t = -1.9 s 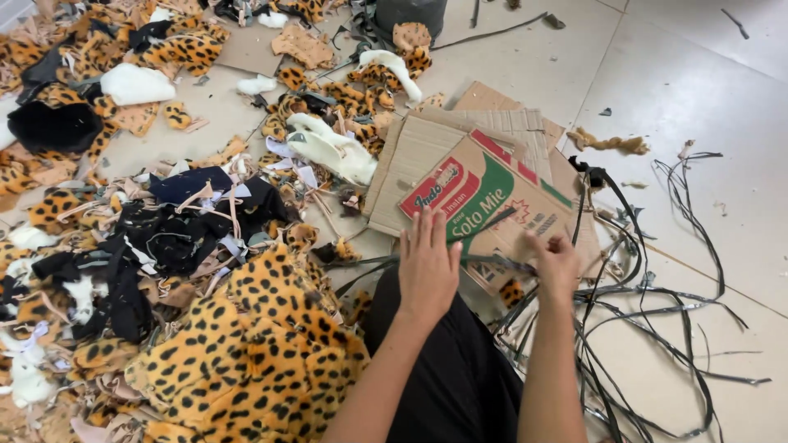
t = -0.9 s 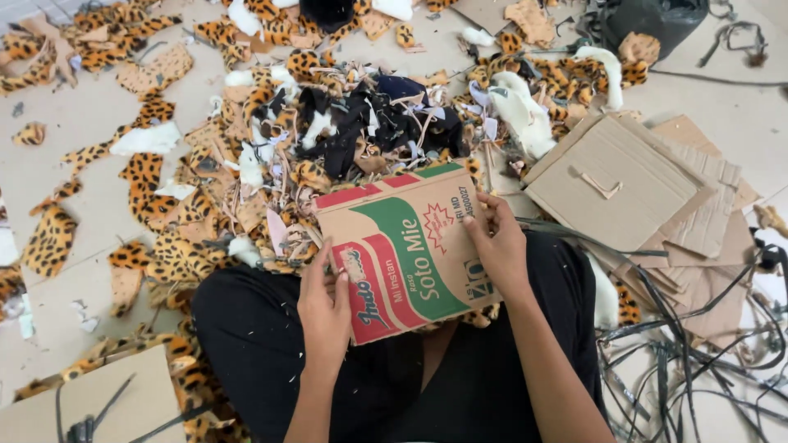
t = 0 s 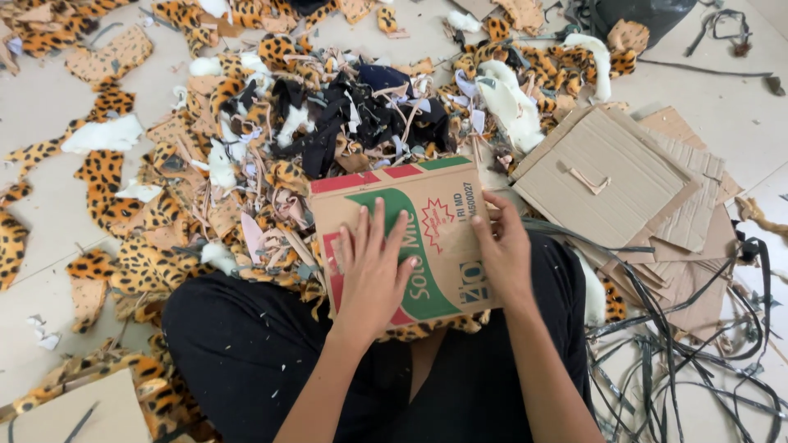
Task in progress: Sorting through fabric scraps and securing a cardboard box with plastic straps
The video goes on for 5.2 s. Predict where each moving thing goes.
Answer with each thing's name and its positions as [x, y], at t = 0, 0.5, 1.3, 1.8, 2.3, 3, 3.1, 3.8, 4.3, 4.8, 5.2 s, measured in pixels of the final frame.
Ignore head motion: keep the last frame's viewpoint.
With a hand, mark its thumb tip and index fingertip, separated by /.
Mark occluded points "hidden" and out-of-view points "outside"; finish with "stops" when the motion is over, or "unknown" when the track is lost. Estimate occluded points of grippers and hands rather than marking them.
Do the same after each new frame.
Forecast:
printed Indomie cardboard sheet: [404, 246] [412, 216] [410, 253] [408, 254] [411, 256] [408, 241] stops
left hand: [413, 261]/[407, 216] [331, 231]/[325, 230] [379, 263]/[340, 226] [416, 241]/[410, 200] [411, 257]/[411, 202] [419, 256]/[409, 201] [419, 255]/[409, 199] [420, 253]/[410, 197] [416, 255]/[411, 198] [414, 254]/[409, 197] [422, 254]/[410, 198]
right hand: [476, 220]/[483, 194] [546, 175]/[591, 113] [461, 233]/[478, 194] [422, 238]/[422, 203] [429, 244]/[423, 213] [452, 365]/[449, 342] [451, 359]/[444, 334] [433, 377]/[411, 353] [431, 360]/[420, 355] [427, 339]/[428, 328] [427, 332]/[426, 318]

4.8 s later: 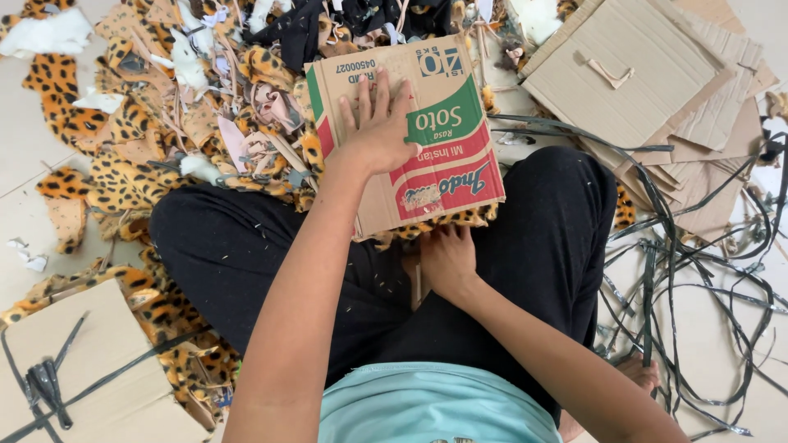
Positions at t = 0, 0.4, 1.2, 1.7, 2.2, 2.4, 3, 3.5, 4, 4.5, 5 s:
printed Indomie cardboard sheet: [404, 135] [408, 138] [406, 135] [406, 135] [405, 131] [403, 134] [405, 136] [409, 131] [420, 120] [421, 125] [418, 129]
black plastic strap: hidden hidden hidden hidden hidden hidden hidden [412, 255] [386, 185] [384, 164] [388, 164]
long black plastic strap: hidden hidden hidden hidden hidden hidden hidden hidden [698, 117] [658, 139] [589, 119]
left hand: [411, 147]/[403, 80] [419, 151]/[404, 87] [416, 150]/[402, 86] [417, 149]/[403, 87] [411, 146]/[403, 76] [412, 148]/[401, 79] [412, 148]/[403, 82] [417, 146]/[407, 78] [401, 100]/[406, 89] [411, 130]/[415, 155] [410, 134]/[417, 148]
right hand: [427, 247]/[427, 237] [426, 241]/[425, 228] [426, 248]/[423, 234] [420, 257]/[420, 239] [423, 249]/[435, 238] [467, 228]/[469, 218] [418, 282]/[427, 263] [424, 265]/[443, 275] [403, 66]/[418, 99] [519, 119]/[517, 112] [511, 102]/[509, 110]

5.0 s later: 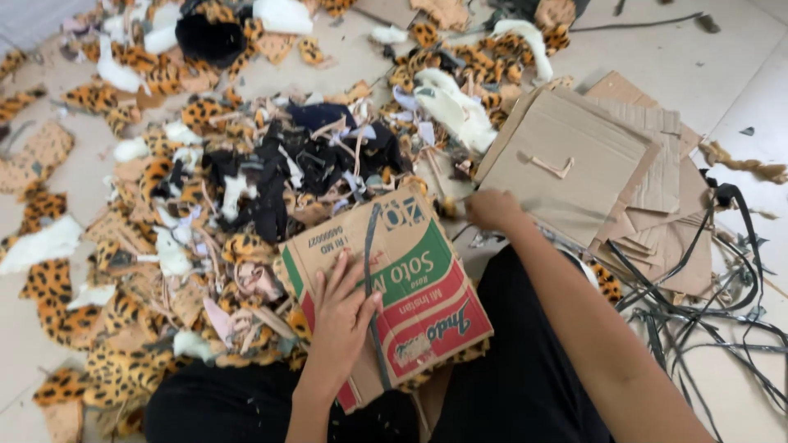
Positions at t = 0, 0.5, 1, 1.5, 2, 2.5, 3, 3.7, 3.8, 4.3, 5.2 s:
printed Indomie cardboard sheet: [385, 293] [381, 298] [383, 295] [384, 284] [362, 297] [373, 297] [379, 294] [375, 297] stops
stack of leopard-print fabric pieces: [398, 330] [398, 330] [398, 330] [398, 330] [398, 330] [389, 323] [388, 316] [384, 322] [382, 324] [383, 334] [383, 334]
black plastic strap: [549, 221] [549, 221] [549, 221] [510, 232] [496, 246] [380, 303] [361, 304] [335, 319] [328, 318] [348, 304] [338, 282]
black plastic strap: [371, 295] [376, 294] [375, 292] [370, 296] [486, 441] outside stops
long black plastic strap: [542, 228] [339, 94] [529, 205] [569, 134] stops
left hand: [380, 293]/[391, 296] [379, 295]/[387, 274] [382, 294]/[391, 290] [379, 290]/[386, 298] outside/[463, 392] [273, 332]/[285, 313] [281, 314]/[276, 293] [229, 354]/[230, 361] [234, 366]/[241, 379] [362, 289]/[364, 294] [375, 276]/[375, 272]
right hand: [471, 210]/[472, 214] [359, 103]/[358, 114] [468, 239]/[466, 231] [499, 235]/[505, 241] [481, 257]/[489, 250] [348, 319]/[343, 308] [373, 292]/[365, 282] [369, 293]/[361, 285] [366, 293]/[360, 290] [363, 313]/[360, 310] [364, 281]/[349, 274]

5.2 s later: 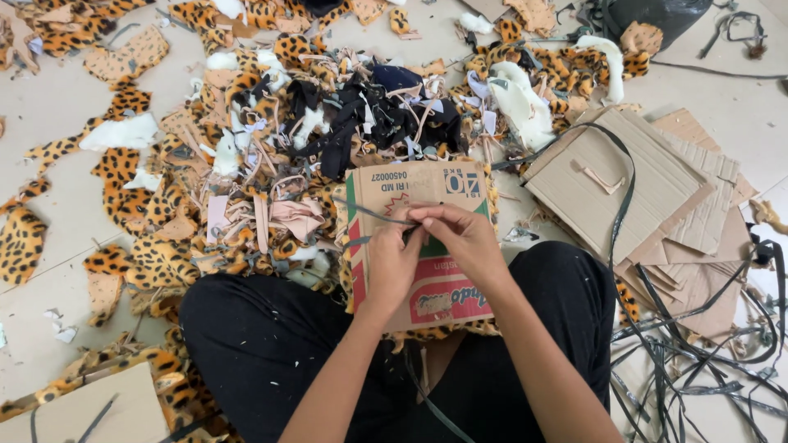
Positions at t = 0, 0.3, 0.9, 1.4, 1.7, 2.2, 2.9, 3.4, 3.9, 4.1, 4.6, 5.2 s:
black plastic strap: [394, 221] [427, 221] [424, 222] [425, 210] [413, 232] [420, 222] [414, 225] [412, 224] [406, 235] [406, 234] [416, 237] [400, 235]
left hand: [430, 224]/[430, 220] [414, 212]/[424, 216] [425, 231]/[436, 216] [423, 220]/[425, 218] [418, 241]/[403, 251] [441, 236]/[426, 246] [419, 235]/[412, 244] [422, 234]/[419, 239] [408, 225]/[406, 244] [406, 231]/[407, 237] [400, 244]/[412, 212] [401, 237]/[405, 223]
right hand: [422, 222]/[411, 213] [480, 194]/[467, 183] [424, 243]/[425, 242] [421, 205]/[420, 214] [429, 197]/[435, 202] [427, 195]/[435, 203] [438, 205]/[447, 213] [412, 209]/[415, 212] [415, 249]/[413, 239] [413, 246]/[411, 238] stops

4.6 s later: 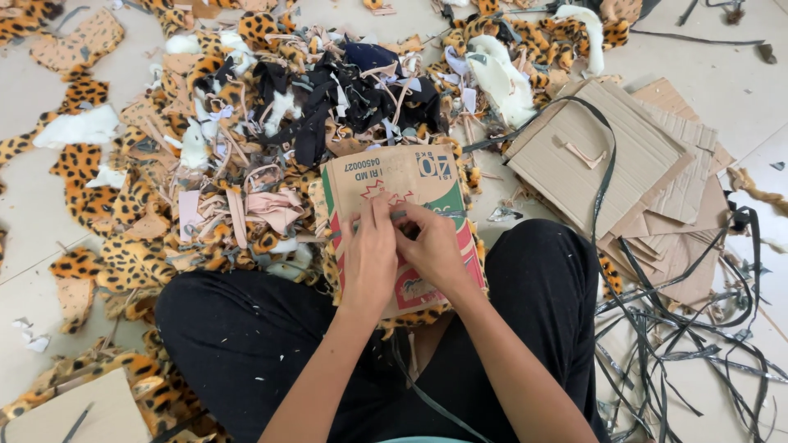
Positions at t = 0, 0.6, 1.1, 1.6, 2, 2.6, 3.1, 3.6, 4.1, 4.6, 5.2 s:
black plastic strap: [394, 219] [378, 218] [377, 215] [384, 211] [379, 215] [382, 216] [383, 216] [392, 217] [390, 223] [390, 223] [384, 217]
black plastic strap: [421, 394] [421, 394] [421, 394] [421, 394] [421, 394] [421, 394] [421, 394] [421, 394] [421, 394] [421, 394] [450, 285]
left hand: [379, 228]/[388, 193] [378, 220]/[381, 205] [376, 222]/[367, 211] [373, 221]/[375, 220] [374, 219]/[380, 214] [370, 222]/[376, 220] [372, 214]/[373, 216] [379, 207]/[375, 207] [376, 204]/[369, 195] [373, 220]/[375, 207] [407, 260]/[418, 237]
right hand: [382, 232]/[382, 219] [387, 229]/[384, 222] [384, 219]/[385, 221] [387, 208]/[389, 210] [389, 210]/[391, 214] [382, 216]/[386, 218] [380, 218]/[376, 211] [392, 223]/[389, 221] [394, 237]/[390, 238] [442, 302]/[431, 300] [432, 302]/[434, 309]

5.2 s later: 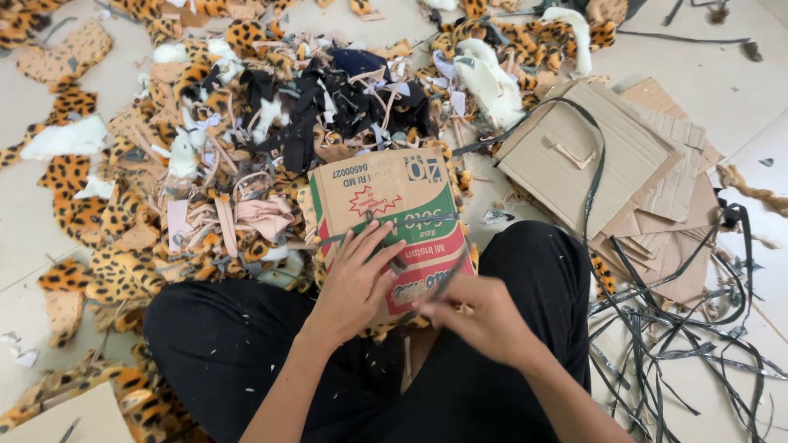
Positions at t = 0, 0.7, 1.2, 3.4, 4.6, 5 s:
printed Indomie cardboard sheet: [392, 236] [395, 234] [391, 262] hidden hidden [439, 298]
stack of leopard-print fabric pieces: [392, 267] [396, 259] [389, 273] hidden hidden [397, 250]
black plastic strap: [376, 226] [376, 226] [380, 244] hidden hidden hidden
black plastic strap: [437, 293] [376, 244] [401, 240] [331, 239] [381, 123] [399, 110]
left hand: [394, 268]/[406, 244] [397, 264]/[413, 244] [420, 245]/[406, 247] unknown
right hand: [419, 310]/[422, 317] [379, 131]/[391, 154] [392, 167]/[398, 190] [364, 260]/[349, 277] [385, 145]/[378, 171] [392, 136]/[382, 146]

